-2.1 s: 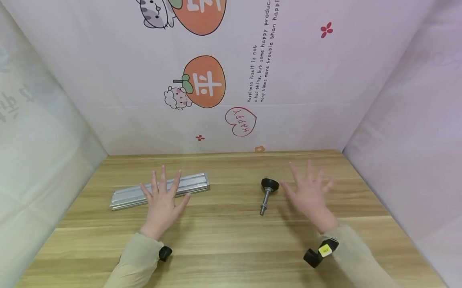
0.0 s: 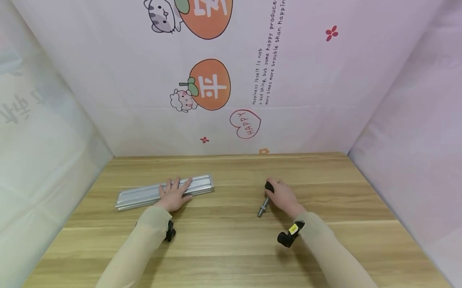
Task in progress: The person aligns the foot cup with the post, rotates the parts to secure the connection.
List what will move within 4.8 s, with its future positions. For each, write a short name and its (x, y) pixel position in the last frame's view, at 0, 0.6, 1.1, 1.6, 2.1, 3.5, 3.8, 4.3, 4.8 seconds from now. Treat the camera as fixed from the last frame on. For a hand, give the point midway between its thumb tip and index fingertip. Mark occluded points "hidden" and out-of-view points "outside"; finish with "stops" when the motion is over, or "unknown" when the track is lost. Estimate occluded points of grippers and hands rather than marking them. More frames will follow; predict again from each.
silver aluminum post: (165, 193) (166, 192) (167, 197) (188, 177) (216, 179) (242, 182) stops
black foot cup with threaded stem: (269, 194) (268, 195) (274, 199) (276, 198) (280, 196) (293, 130) (285, 110) (272, 106) (258, 104)
left hand: (195, 187) (196, 188) (198, 188) (203, 171) (222, 166) (244, 179) (244, 182) stops
right hand: (270, 186) (270, 186) (275, 189) (278, 186) (283, 183) (299, 115) (291, 93) (275, 91) (258, 94)

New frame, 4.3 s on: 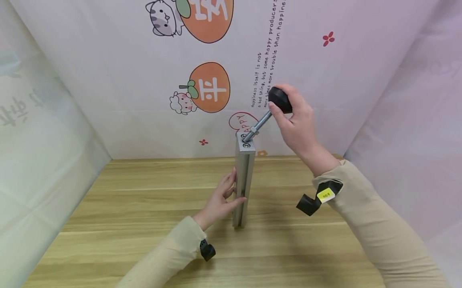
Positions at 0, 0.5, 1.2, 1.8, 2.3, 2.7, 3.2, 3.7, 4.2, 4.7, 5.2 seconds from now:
black foot cup with threaded stem: (274, 108) (261, 106) (248, 107) (248, 108) (248, 107) (250, 106) stops
right hand: (276, 94) (260, 97) (241, 101) (241, 105) (245, 93) (249, 89) (244, 87) (243, 88) (247, 97) (247, 98) (244, 89)

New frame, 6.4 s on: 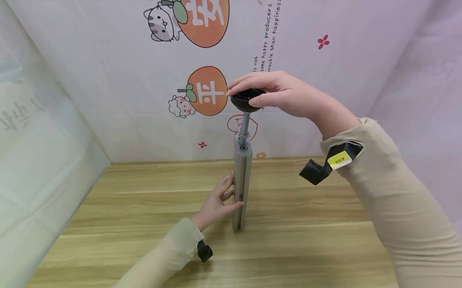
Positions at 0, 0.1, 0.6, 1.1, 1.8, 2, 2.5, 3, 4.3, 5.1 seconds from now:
right hand: (242, 100) (243, 100) (241, 101) (237, 101) (238, 96) (241, 93) (242, 90) (248, 88) (249, 92) (257, 87)

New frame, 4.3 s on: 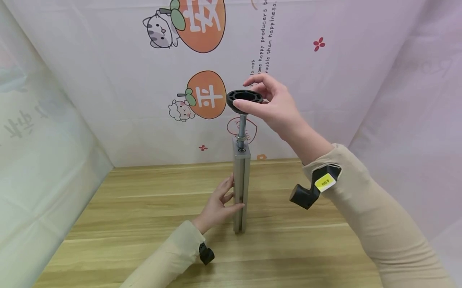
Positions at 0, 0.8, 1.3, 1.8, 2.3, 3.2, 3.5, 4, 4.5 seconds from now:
right hand: (244, 95) (252, 90) (248, 87) (248, 91) (248, 92) (242, 97) (242, 96) (242, 100) (251, 87)

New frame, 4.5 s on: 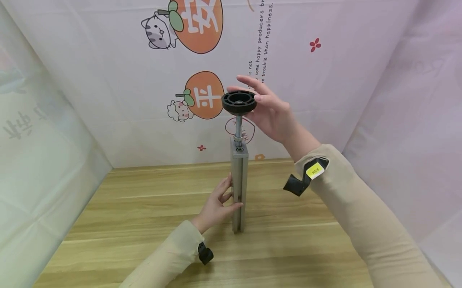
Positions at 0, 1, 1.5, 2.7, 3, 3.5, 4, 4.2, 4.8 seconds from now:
right hand: (248, 87) (246, 96) (244, 98) (240, 98) (246, 94) (243, 86) (243, 93) stops

